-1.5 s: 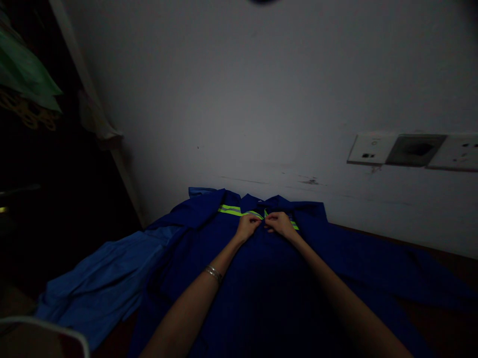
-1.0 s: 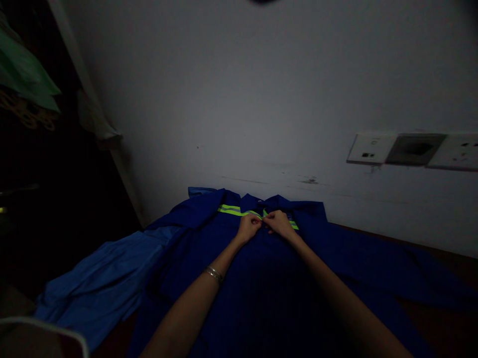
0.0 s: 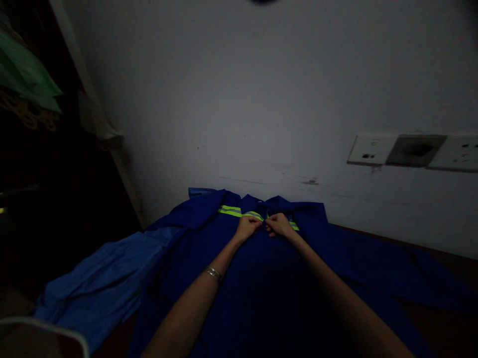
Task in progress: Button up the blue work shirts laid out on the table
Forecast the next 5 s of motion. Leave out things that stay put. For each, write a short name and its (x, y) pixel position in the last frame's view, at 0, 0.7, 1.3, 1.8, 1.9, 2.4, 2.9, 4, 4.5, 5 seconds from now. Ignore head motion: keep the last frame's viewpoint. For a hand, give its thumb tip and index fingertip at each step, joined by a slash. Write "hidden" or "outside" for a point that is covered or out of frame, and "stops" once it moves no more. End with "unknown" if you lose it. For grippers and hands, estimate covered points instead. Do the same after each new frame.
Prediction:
left hand: (261, 223)/(262, 224) (260, 222)/(262, 224) (257, 217)/(258, 220) (246, 211)/(249, 212) (245, 209)/(248, 211) (225, 219)/(227, 221) (225, 224)/(228, 226) (223, 219)/(225, 224) (227, 219)/(223, 224) (228, 220)/(222, 226)
right hand: (266, 222)/(266, 226) (265, 222)/(266, 226) (269, 219)/(271, 225) (270, 215)/(271, 220) (270, 214)/(271, 219) (262, 220)/(266, 224) (240, 221)/(238, 221) (234, 221)/(233, 221) (231, 223)/(229, 225) (231, 219)/(229, 219)

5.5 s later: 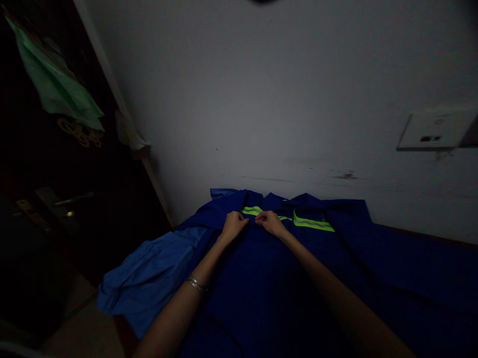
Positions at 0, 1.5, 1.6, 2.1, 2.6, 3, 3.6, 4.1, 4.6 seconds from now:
left hand: (249, 220)/(246, 225) (250, 220)/(252, 219) (250, 220)/(252, 219) (251, 220)/(254, 219) (251, 218)/(253, 217) (251, 217)/(253, 217) (250, 217)/(253, 217) (250, 219)/(254, 217) (250, 221)/(255, 220)

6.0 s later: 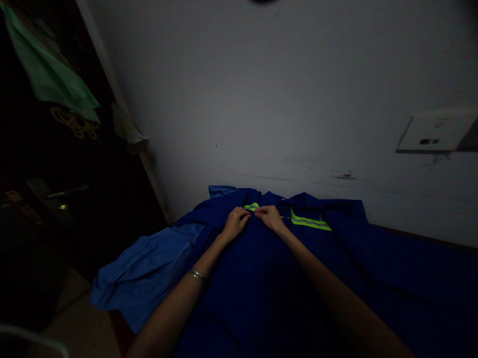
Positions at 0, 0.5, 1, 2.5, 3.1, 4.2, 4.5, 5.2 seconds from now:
dark blue work shirt with reflective stripes: (282, 273) (282, 274) (282, 274) (282, 274) (282, 273) (285, 281) stops
left hand: (250, 216)/(251, 217) (251, 217)/(252, 218) (251, 218)/(254, 219) (250, 215)/(251, 216) (251, 218)/(252, 219) (246, 217)/(243, 226) (247, 219)/(244, 227) (304, 226)/(303, 230)
right hand: (256, 214)/(254, 212) (256, 214)/(253, 212) (254, 214)/(250, 215) (255, 212)/(252, 213) (258, 210)/(257, 210) (330, 232)/(324, 234) (335, 238)/(328, 236) (333, 241)/(328, 236)

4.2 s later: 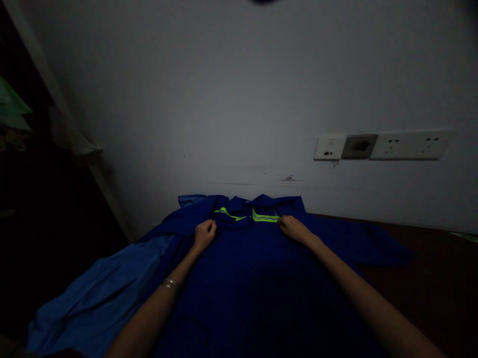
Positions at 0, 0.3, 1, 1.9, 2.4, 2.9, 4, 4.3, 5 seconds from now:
left hand: (215, 223)/(212, 231) (216, 224)/(214, 232) (263, 223)/(263, 227) (266, 227)/(263, 222) (281, 228)/(281, 223) (280, 225)/(281, 227) (280, 224)/(281, 224) (280, 221)/(283, 220) (278, 217)/(280, 216)

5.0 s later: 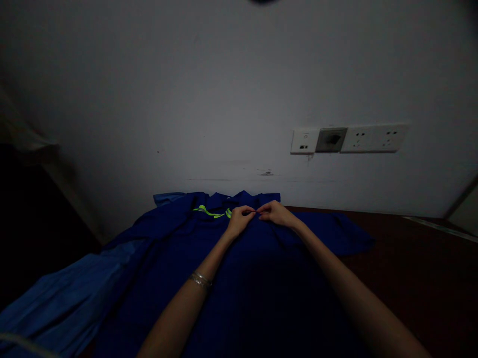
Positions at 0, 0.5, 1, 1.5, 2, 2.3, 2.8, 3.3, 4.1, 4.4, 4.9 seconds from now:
left hand: (255, 213)/(257, 212) (254, 220)/(254, 205) (253, 220)/(254, 206) (254, 220)/(255, 209) (253, 221)/(255, 214) (251, 221)/(255, 217) (253, 224)/(256, 223) (255, 220)/(258, 219) (254, 215)/(254, 214) (255, 216)/(255, 215) (256, 222)/(255, 215)

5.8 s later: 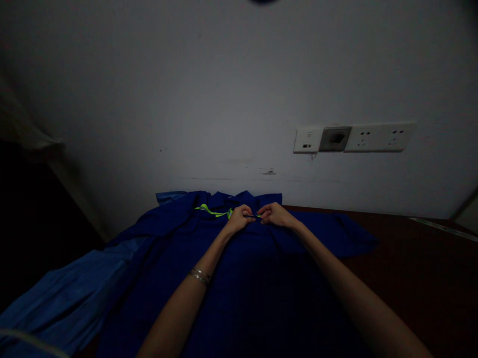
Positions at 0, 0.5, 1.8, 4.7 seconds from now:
dark blue work shirt with reflective stripes: (234, 271) (234, 271) (236, 271) (219, 279)
left hand: (256, 221)/(252, 215) (252, 210)/(251, 208) (259, 215)/(257, 220) (120, 219)/(117, 226)
right hand: (264, 224)/(257, 216) (264, 220)/(260, 212) (263, 217)/(257, 210) (260, 210)/(257, 209)

